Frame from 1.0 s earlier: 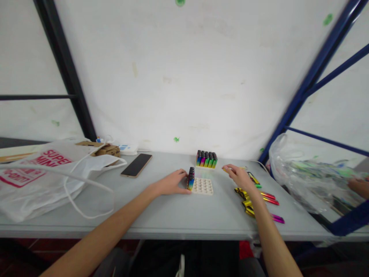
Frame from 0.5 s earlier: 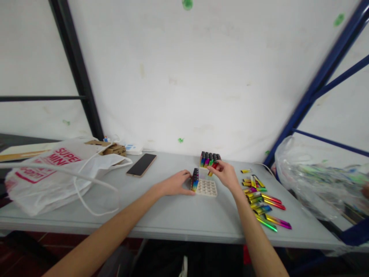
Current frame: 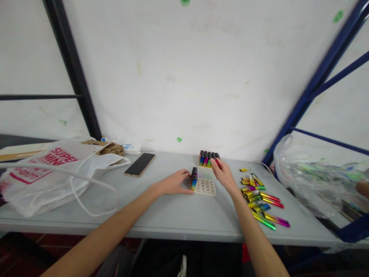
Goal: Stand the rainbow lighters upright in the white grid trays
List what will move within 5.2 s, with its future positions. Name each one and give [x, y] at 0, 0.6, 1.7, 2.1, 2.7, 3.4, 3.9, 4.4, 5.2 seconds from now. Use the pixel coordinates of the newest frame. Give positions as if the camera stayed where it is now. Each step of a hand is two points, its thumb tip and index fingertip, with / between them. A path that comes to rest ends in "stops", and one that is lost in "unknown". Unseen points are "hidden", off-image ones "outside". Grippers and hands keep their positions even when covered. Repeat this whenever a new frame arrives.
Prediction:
red-gold lighter: [211, 168] [212, 165] [200, 175] stops
gold lighter: [244, 170] [244, 170] [244, 170] [244, 170] [239, 165] [215, 170] [217, 171] [212, 171] [199, 177]

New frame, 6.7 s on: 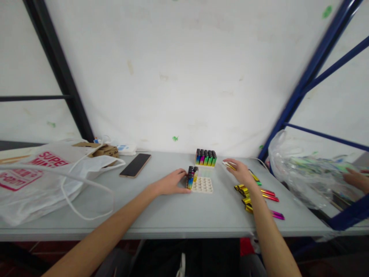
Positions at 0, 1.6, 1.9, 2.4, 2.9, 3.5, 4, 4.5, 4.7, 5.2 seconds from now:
gold lighter: [230, 166] [210, 170] [199, 179] [195, 179] stops
red-gold lighter: hidden [242, 177] [242, 177] [242, 177] [242, 177] [242, 177] [242, 177] [236, 169] [234, 167] [227, 154]
bunch of rainbow lighters: [258, 199] [258, 199] [258, 199] [258, 199] [258, 199] [252, 194] [237, 183] [240, 186] stops
right hand: [226, 168]/[222, 162] [209, 158]/[205, 170] [197, 171]/[199, 173] [195, 175]/[197, 179] [194, 180]/[198, 184] [246, 197]/[247, 178] [229, 184]/[229, 174] unknown

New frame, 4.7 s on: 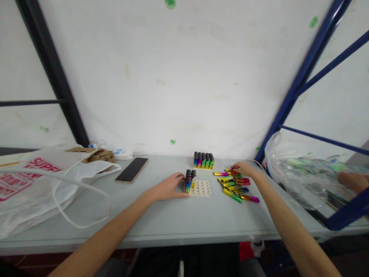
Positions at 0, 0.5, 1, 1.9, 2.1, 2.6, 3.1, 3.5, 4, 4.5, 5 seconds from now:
red-gold lighter: [232, 169] [224, 157] [212, 167] [204, 172] [200, 174] [194, 184] stops
right hand: [232, 170]/[231, 171] [226, 155]/[225, 155] [213, 154]/[211, 168] [206, 160]/[199, 169] [196, 169]/[198, 173] [191, 178]/[196, 176] [191, 177]/[197, 176] [191, 179]/[196, 177] [214, 162]/[215, 166] [239, 174]/[238, 173] [221, 173]/[220, 174]

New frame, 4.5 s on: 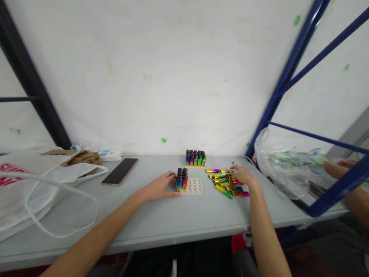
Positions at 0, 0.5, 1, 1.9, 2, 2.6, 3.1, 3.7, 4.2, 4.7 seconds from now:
magenta-gold lighter: [213, 171] [210, 170] [189, 166] [192, 170] [192, 171] [171, 187] [172, 190] [178, 189] [176, 191] [176, 191]
gold lighter: hidden hidden hidden hidden hidden hidden hidden hidden [225, 172] [216, 162]
right hand: [231, 171]/[230, 169] [213, 170]/[213, 171] [209, 158]/[210, 159] unknown

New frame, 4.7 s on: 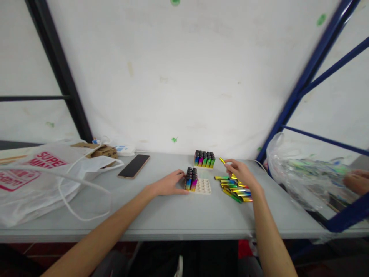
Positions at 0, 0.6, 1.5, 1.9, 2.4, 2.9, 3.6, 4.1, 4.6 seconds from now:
white grid tray: [199, 186] [198, 189] [198, 191] [198, 192] [198, 192] [195, 194] stops
gold lighter: [225, 164] [209, 164] [202, 170] [199, 179] [197, 177] [196, 173] [194, 181] stops
left hand: [189, 194]/[189, 179] [185, 197]/[189, 182] [185, 198]/[189, 182] [184, 198]/[189, 181] [185, 198]/[189, 182] [181, 203]/[185, 184] stops
right hand: [224, 165]/[222, 165] [208, 157]/[205, 165] [199, 164]/[199, 167] [197, 173]/[199, 176] [199, 177]/[198, 177] [190, 171]/[189, 166] [193, 182]/[196, 183] [194, 185]/[197, 184] [204, 182]/[202, 178]

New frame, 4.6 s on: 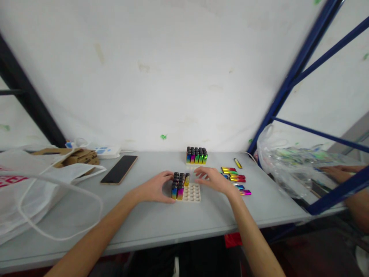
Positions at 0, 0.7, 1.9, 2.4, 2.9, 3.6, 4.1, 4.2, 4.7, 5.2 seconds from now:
green-gold lighter: hidden [222, 171] [207, 163] [205, 166] [202, 165] [192, 182] [188, 182] stops
right hand: [197, 181]/[195, 176] [218, 173]/[218, 173] [208, 153]/[204, 166] [204, 158]/[205, 170] [201, 156]/[196, 166] [191, 179]/[193, 178] [189, 181]/[189, 180] [191, 180]/[194, 180] [234, 169]/[228, 166] [226, 173]/[225, 173]

